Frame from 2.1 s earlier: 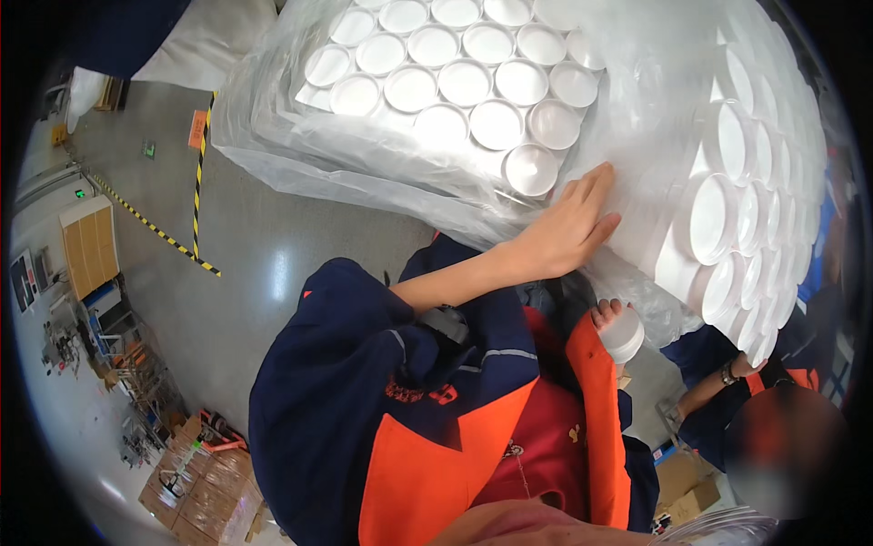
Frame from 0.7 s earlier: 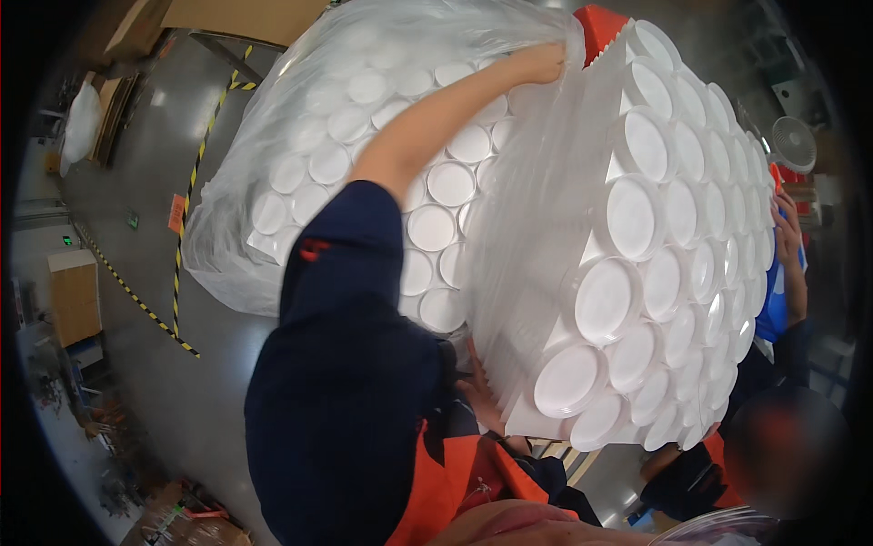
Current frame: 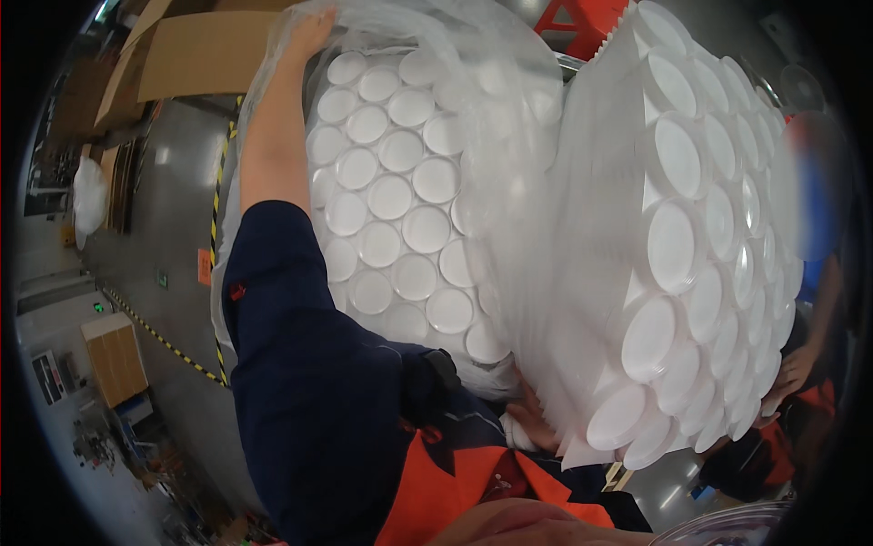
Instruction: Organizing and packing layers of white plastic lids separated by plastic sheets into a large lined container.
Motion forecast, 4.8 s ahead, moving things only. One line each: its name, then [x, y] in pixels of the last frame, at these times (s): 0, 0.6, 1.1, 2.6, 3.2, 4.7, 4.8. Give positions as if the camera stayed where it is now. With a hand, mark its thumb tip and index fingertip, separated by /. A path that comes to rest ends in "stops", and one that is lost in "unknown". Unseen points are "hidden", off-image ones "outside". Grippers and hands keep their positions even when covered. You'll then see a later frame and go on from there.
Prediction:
translucent plastic liner bag: [436, 164] [446, 139] [456, 167] [431, 133] [375, 255] [386, 342] [388, 335]
stack of white liner discs: [518, 431] [497, 430] [487, 436] [515, 421] [548, 426] [513, 421] [514, 421]
left hand: [321, 8]/[314, 10] [374, 41]/[371, 20] [569, 67]/[567, 45] [559, 123]/[559, 101] [482, 313]/[475, 266] [279, 199]/[254, 183] [284, 182]/[259, 166]
right hand: [711, 285]/[708, 243] [517, 400]/[534, 374] [506, 413]/[514, 399] [527, 402]/[521, 386] [554, 403]/[538, 400] [515, 395]/[528, 362] [516, 395]/[530, 362]

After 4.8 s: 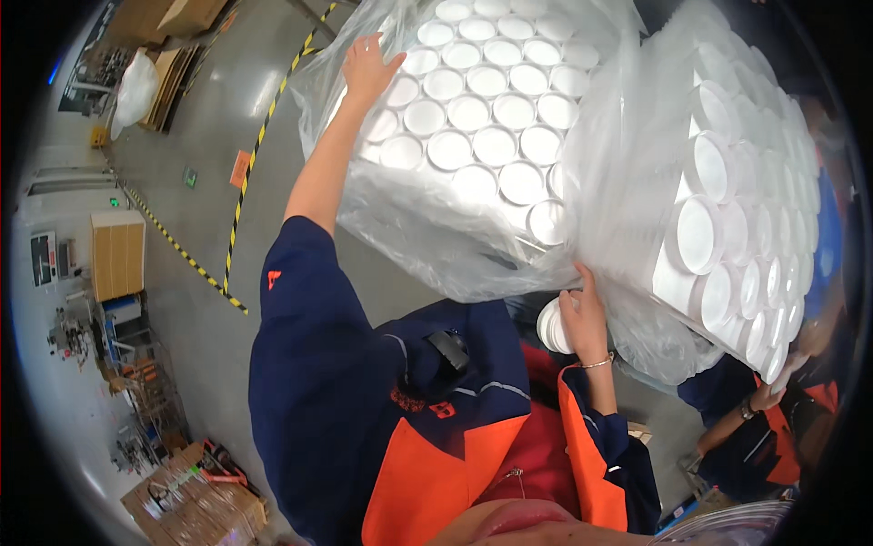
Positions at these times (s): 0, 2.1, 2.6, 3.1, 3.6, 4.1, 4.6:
translucent plastic liner bag: [457, 198] [489, 124] [497, 120] [531, 111] [577, 112] [557, 104] [505, 101]
stack of white liner discs: [555, 326] [546, 328] [549, 330] [554, 341] [558, 353] [563, 367] [557, 353]
left hand: [397, 54]/[379, 35] [441, 5]/[438, 6] outside [605, 18]/[583, 11] [644, 36]/[633, 24] outside [570, 27]/outside
right hand: [564, 293]/[582, 264] [562, 311]/[575, 296] [559, 305]/[567, 301] [566, 316]/[570, 313] [576, 332]/[576, 326] [568, 333]/[563, 322] [565, 323]/[557, 308]

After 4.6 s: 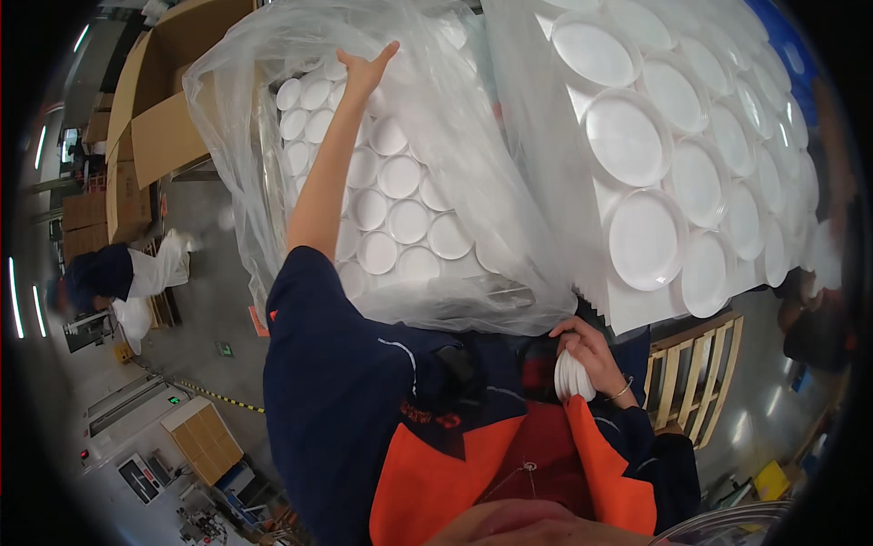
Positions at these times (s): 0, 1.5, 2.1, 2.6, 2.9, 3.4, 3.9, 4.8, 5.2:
translucent plastic liner bag: [402, 157] [467, 230] stops
stack of white liner discs: [573, 375] [619, 316] [640, 326] [668, 347] [687, 348] [695, 336] [713, 348] [703, 338] [722, 343]
white liner disc: hidden hidden [637, 348] [674, 386] [721, 290] [693, 263] stops
white liner disc: hidden hidden hidden hidden hidden hidden [734, 358] [744, 233] [745, 230]
left hand: [397, 46]/[341, 50] [617, 354]/[638, 323] [639, 363]/[649, 344] [657, 362]/[678, 355] [695, 320]/[712, 317] [679, 335]/[712, 282] [715, 341]/[738, 334] [736, 284]/[754, 240] [708, 362]/[732, 344]
right hand: [567, 345]/[554, 334] [640, 289]/[608, 285] [664, 313]/[621, 305] [662, 379]/[643, 304] [694, 374]/[679, 290] [707, 356]/[688, 285] [712, 371]/[710, 294] [709, 356]/[695, 286] [720, 363]/[713, 283]

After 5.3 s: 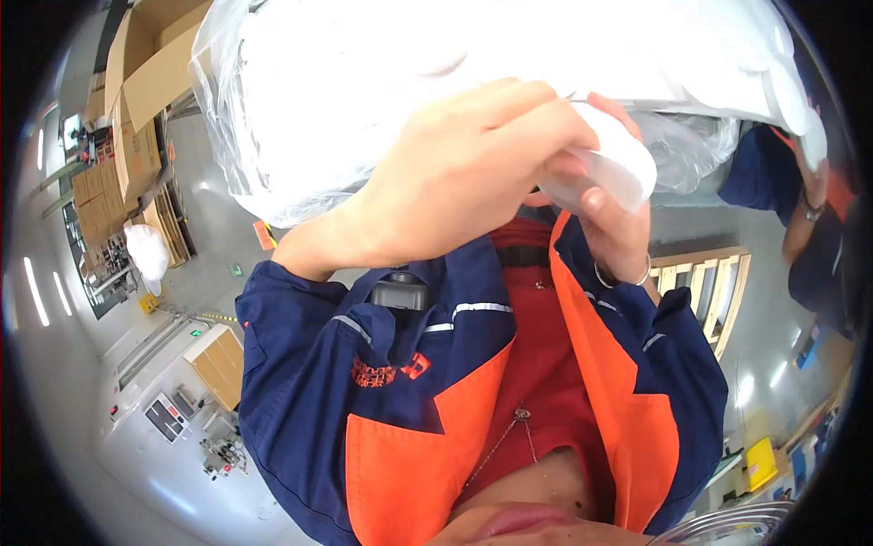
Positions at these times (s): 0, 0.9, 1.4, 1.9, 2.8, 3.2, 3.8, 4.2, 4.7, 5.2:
stack of white liner discs: [610, 158] [532, 157] [579, 130] [590, 136] [606, 107] [586, 117] [582, 121] [584, 112] [582, 113] [580, 121]
white liner disc: [593, 177] [414, 29] [386, 7] stops
white liner disc: hidden hidden [529, 121] outside stops
white liner disc: hidden hidden hidden hidden [561, 47] outside outside stops
left hand: [556, 163]/[579, 139] [437, 123]/[443, 50] [484, 92]/[502, 68] [506, 62]/outside [494, 69]/[501, 35] outside [421, 14]/outside [423, 19]/outside [393, 18]/outside [385, 16]/outside
right hand: [593, 191]/[587, 94] [531, 184]/[505, 94] [556, 170]/[555, 67] [580, 166]/[571, 69] [578, 144]/[583, 41] [565, 146]/[562, 46] [559, 155]/[557, 54] [562, 142]/[567, 45] [559, 140]/[563, 46] [557, 150]/[555, 51]

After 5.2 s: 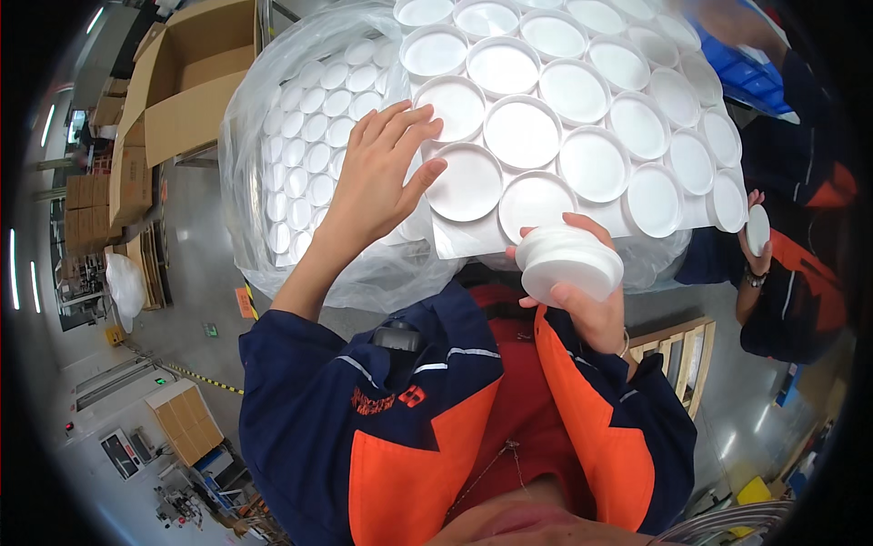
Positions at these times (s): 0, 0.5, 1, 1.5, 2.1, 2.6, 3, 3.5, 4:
stack of white liner discs: [569, 265] [583, 238] [592, 234] [588, 225] [569, 216] [574, 221] [575, 213] [575, 190] [594, 189]
white liner disc: hidden [559, 236] [503, 68] stops
white liner disc: hidden hidden hidden hidden hidden hidden hidden [554, 181] [486, 16]
left hand: [437, 157]/[438, 126] [536, 249]/[551, 210] [488, 85]/[496, 76] [533, 111]/[525, 68] [402, 50]/[412, 33] [440, 69]/[443, 49] [457, 78]/[456, 53] [521, 182]/[528, 154] [490, 37]/[494, 32]
right hand: [553, 286]/[557, 211] [562, 263]/[572, 178] [589, 247]/[589, 178] [587, 237]/[585, 166] [558, 231]/[562, 154] [561, 244]/[565, 163] [562, 236]/[565, 157] [566, 206]/[573, 135] [593, 195]/[595, 133]

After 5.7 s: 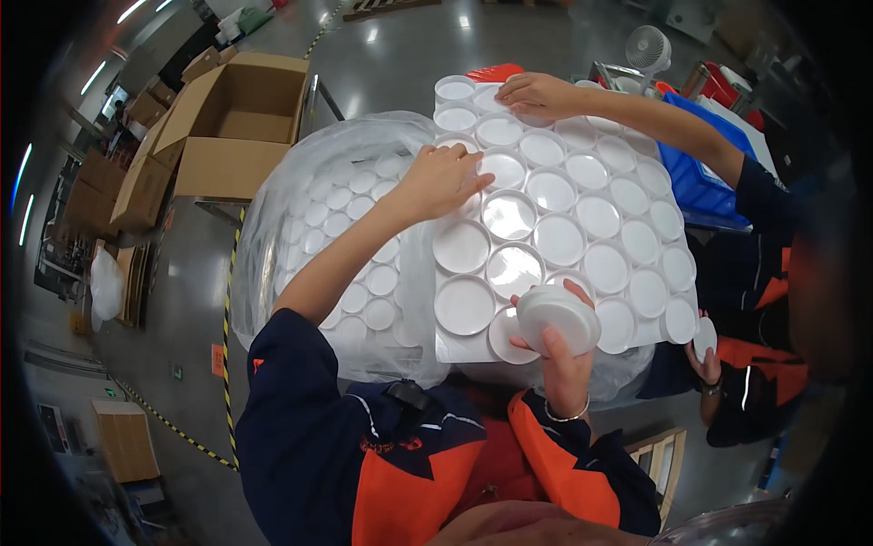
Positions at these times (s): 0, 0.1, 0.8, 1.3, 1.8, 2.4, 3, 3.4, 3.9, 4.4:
stack of white liner discs: [558, 321] [557, 317] [548, 327] [557, 326] [554, 324] [560, 323] [565, 325] [573, 322] [591, 331] [684, 384]
white liner disc: hidden hidden hidden [543, 318] [538, 320] [452, 101] [454, 116] [462, 120] [458, 118] [464, 123]
left hand: [489, 181]/[475, 160] [490, 167]/[479, 153] [511, 151]/[511, 135] [525, 323]/[535, 303] [517, 305]/[522, 295] [441, 114]/[438, 110] [471, 131]/[464, 120] [470, 136]/[466, 123] [465, 134]/[467, 123] [421, 174]/[431, 156]
right hand: [547, 328]/[562, 280] [547, 325]/[561, 278] [539, 335]/[551, 285] [538, 334]/[555, 283] [541, 335]/[561, 283] [562, 329]/[556, 292] [567, 331]/[557, 297] [582, 327]/[567, 292] [604, 324]/[577, 295] [689, 385]/[712, 354]

